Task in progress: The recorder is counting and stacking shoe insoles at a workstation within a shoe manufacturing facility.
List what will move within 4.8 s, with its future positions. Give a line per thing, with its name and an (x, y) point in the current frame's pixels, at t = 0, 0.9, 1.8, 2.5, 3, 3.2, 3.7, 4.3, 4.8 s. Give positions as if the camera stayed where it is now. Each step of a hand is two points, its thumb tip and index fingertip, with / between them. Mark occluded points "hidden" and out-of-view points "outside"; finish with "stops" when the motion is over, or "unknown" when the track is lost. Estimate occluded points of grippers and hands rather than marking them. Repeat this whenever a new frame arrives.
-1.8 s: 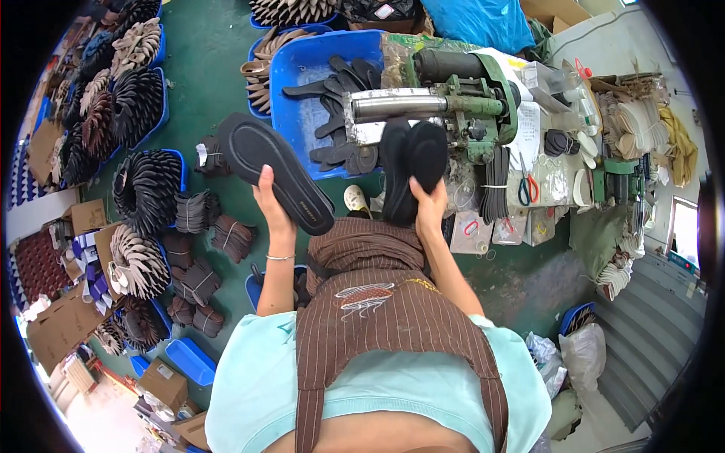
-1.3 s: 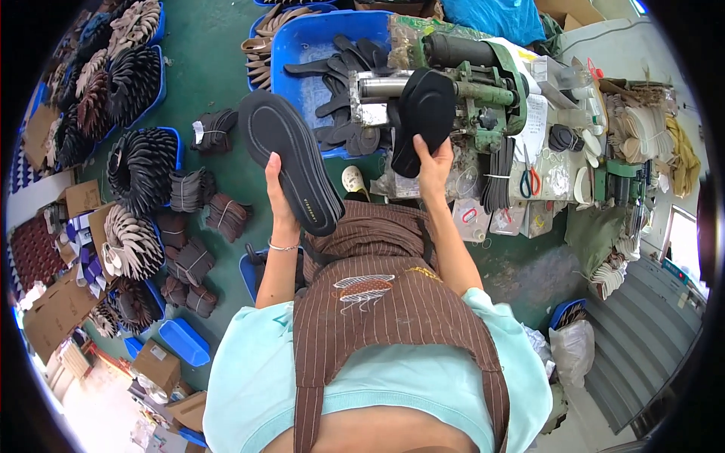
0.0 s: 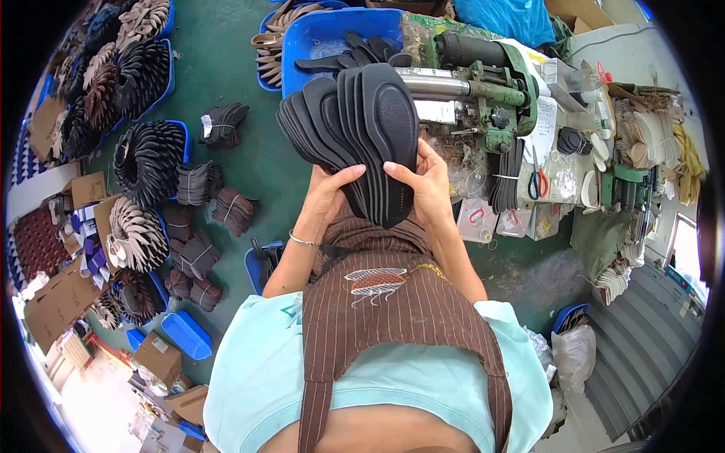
stack of black insoles: (346, 136) (299, 145) (341, 141) (325, 140) (345, 146) (340, 150) (349, 147) (364, 144) (357, 155)
left hand: (363, 168)/(346, 137) (303, 159)/(328, 135) (360, 171)/(351, 144) (337, 156)/(347, 140) (365, 170)/(358, 147) (361, 166)/(360, 147) (362, 160)/(364, 149) (386, 161)/(370, 150) (375, 160)/(376, 157)
right hand: (385, 166)/(394, 140) (423, 167)/(436, 148) (411, 133)/(399, 133) (425, 141)/(428, 132) (396, 150)/(391, 150) (428, 143)/(428, 140) (418, 135)/(417, 135) (424, 156)/(423, 153) (408, 162)/(408, 154)

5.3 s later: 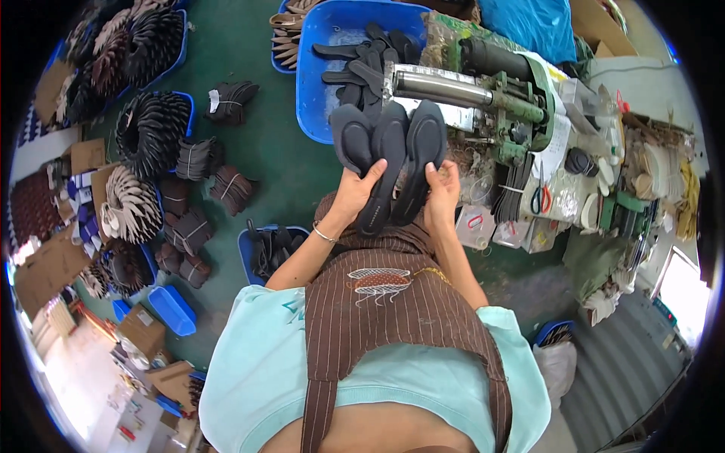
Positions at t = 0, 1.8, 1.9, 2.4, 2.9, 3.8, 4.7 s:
stack of black insoles: (512, 188) (478, 200) (473, 195) (475, 178) (370, 181) (370, 163) (370, 164)
white elastic band: (511, 189) (521, 235) (527, 243) (544, 269) (529, 275) hidden hidden
left hand: (383, 162)/(381, 152) (498, 226)/(483, 184) (506, 228)/(493, 187) (521, 182)/(519, 168) (344, 208)/(364, 166) (381, 183)/(378, 156) (376, 165)/(376, 149)
right hand: (433, 162)/(438, 160) (509, 238)/(525, 213) (510, 248)/(527, 219) (533, 283)/(544, 284) (523, 245)/(523, 244) (437, 164)/(422, 169) (447, 146)/(436, 158)

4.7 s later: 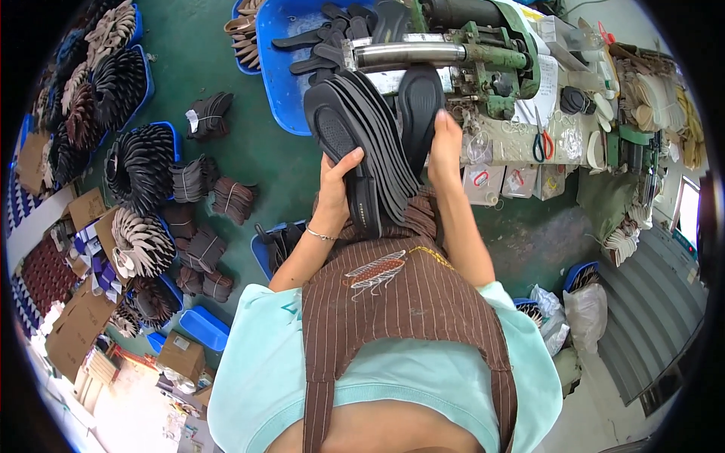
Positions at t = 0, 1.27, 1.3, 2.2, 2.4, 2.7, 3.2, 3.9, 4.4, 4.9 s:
left hand: (357, 151)/(355, 133) (366, 153)/(360, 134) (365, 152)/(358, 135) (360, 142)/(352, 129) (358, 140)/(353, 128) (357, 139)/(351, 130) (363, 142)/(348, 125) (351, 140)/(345, 129) (346, 144)/(341, 134) (345, 143)/(325, 122)
right hand: (430, 112)/(421, 126) (433, 108)/(421, 109) (423, 112)/(411, 114) (408, 122)/(395, 125) (431, 112)/(420, 118) (424, 123)/(413, 130) (426, 123)/(411, 127) (396, 131)/(383, 130) (416, 103)/(406, 100) (391, 124)/(379, 128)

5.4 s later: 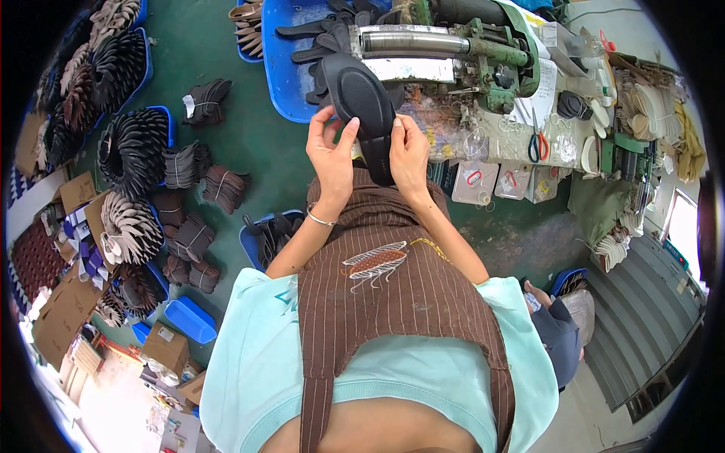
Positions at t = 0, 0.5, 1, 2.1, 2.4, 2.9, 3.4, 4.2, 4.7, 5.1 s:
stack of black insoles: (362, 113) (296, 116) (466, 135) hidden hidden hidden hidden hidden hidden hidden
blue plastic bin of insoles: (317, 48) (317, 48) (317, 48) (317, 48) (317, 48) (315, 42) (315, 35) (289, 45) (226, 181) (258, 261)
left hand: (355, 123)/(336, 101) (287, 123)/(277, 119) (384, 142)/(378, 125) (336, 203)/(328, 200) (282, 157)/(276, 153) (284, 85)/(274, 81) (277, 80)/(267, 79) (266, 116)/(266, 105) (261, 266)/(251, 258) (312, 309)/(303, 306)
right hand: (396, 120)/(390, 119) (428, 85)/(423, 83) (461, 153)/(460, 144) (401, 141)/(408, 128) (364, 114)/(390, 111) (338, 68)/(370, 63) (359, 75)/(389, 78) (311, 105)/(320, 88) (329, 134)/(323, 130) (302, 190)/(302, 188)

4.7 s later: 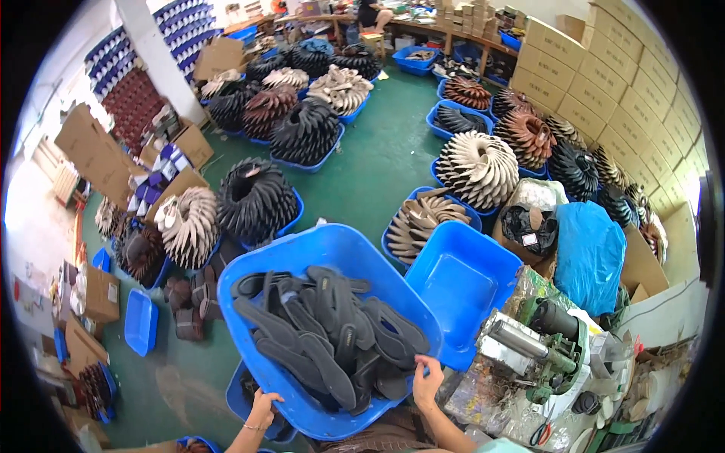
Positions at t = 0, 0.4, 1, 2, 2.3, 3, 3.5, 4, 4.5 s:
blue plastic bin of insoles: (328, 328) (274, 388) (254, 404) (247, 380) (247, 380) (247, 380) (247, 380) hidden hidden
tied bundle of dark grey insoles: (271, 260) (271, 260) (271, 260) (269, 263) (272, 262) (276, 332) (261, 345) (276, 300) (462, 374)
tied bundle of dark grey insoles: (279, 272) (279, 272) (279, 272) (279, 272) (281, 270) (283, 265) (289, 259) (381, 305) outside
left hand: (282, 397)/(277, 384) outside/(269, 444) (286, 440)/(284, 439) (298, 405)/(295, 416) (272, 306)/(261, 312) (262, 341)/(262, 356) (246, 354)/(243, 367) (246, 305)/(252, 302) (449, 351)/(446, 353)
right hand: (420, 364)/(420, 359) (359, 380)/(358, 379) (372, 373)/(375, 372) (275, 261)/(273, 258) (274, 270)/(275, 269) (279, 265)/(278, 262) (286, 249)/(292, 250) (399, 305)/(404, 317) outside

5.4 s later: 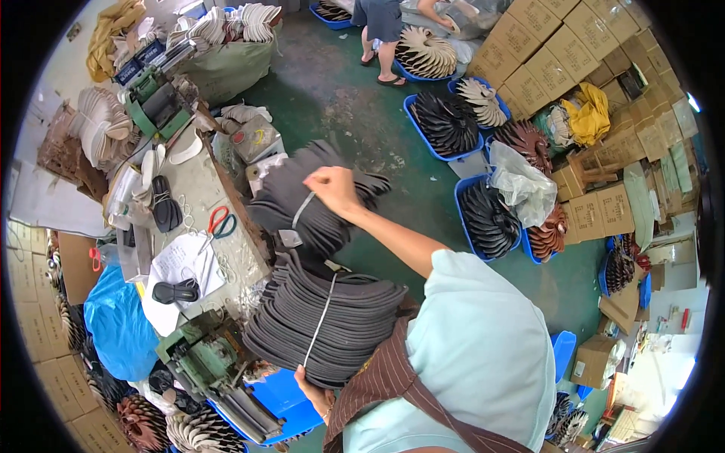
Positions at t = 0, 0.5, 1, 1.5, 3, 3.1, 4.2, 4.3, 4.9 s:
tied bundle of dark grey insoles: (323, 320) (297, 281) (231, 268) (221, 290) (230, 275) (230, 275) (220, 279) (235, 274) (231, 270)
tied bundle of dark grey insoles: (315, 202) (187, 181) (186, 188) stops
small stack of black insoles: hidden hidden hidden hidden hidden hidden hidden (187, 286) (154, 246)
left hand: (295, 367)/(305, 353) (288, 333)/(286, 330) (245, 310)/(239, 313) (257, 355)/(240, 344) (155, 432)/(148, 389) (157, 431)/(152, 386) (236, 305)/(224, 309) (237, 303)/(234, 305) (200, 287)/(190, 279)
right hand: (310, 182)/(310, 182) (193, 181)/(199, 177) (225, 221)/(210, 211) (226, 241)/(177, 200) (231, 279)/(187, 258) (231, 277)/(187, 256) (218, 300)/(180, 268) (213, 296)/(174, 259) (142, 233)/(138, 209)

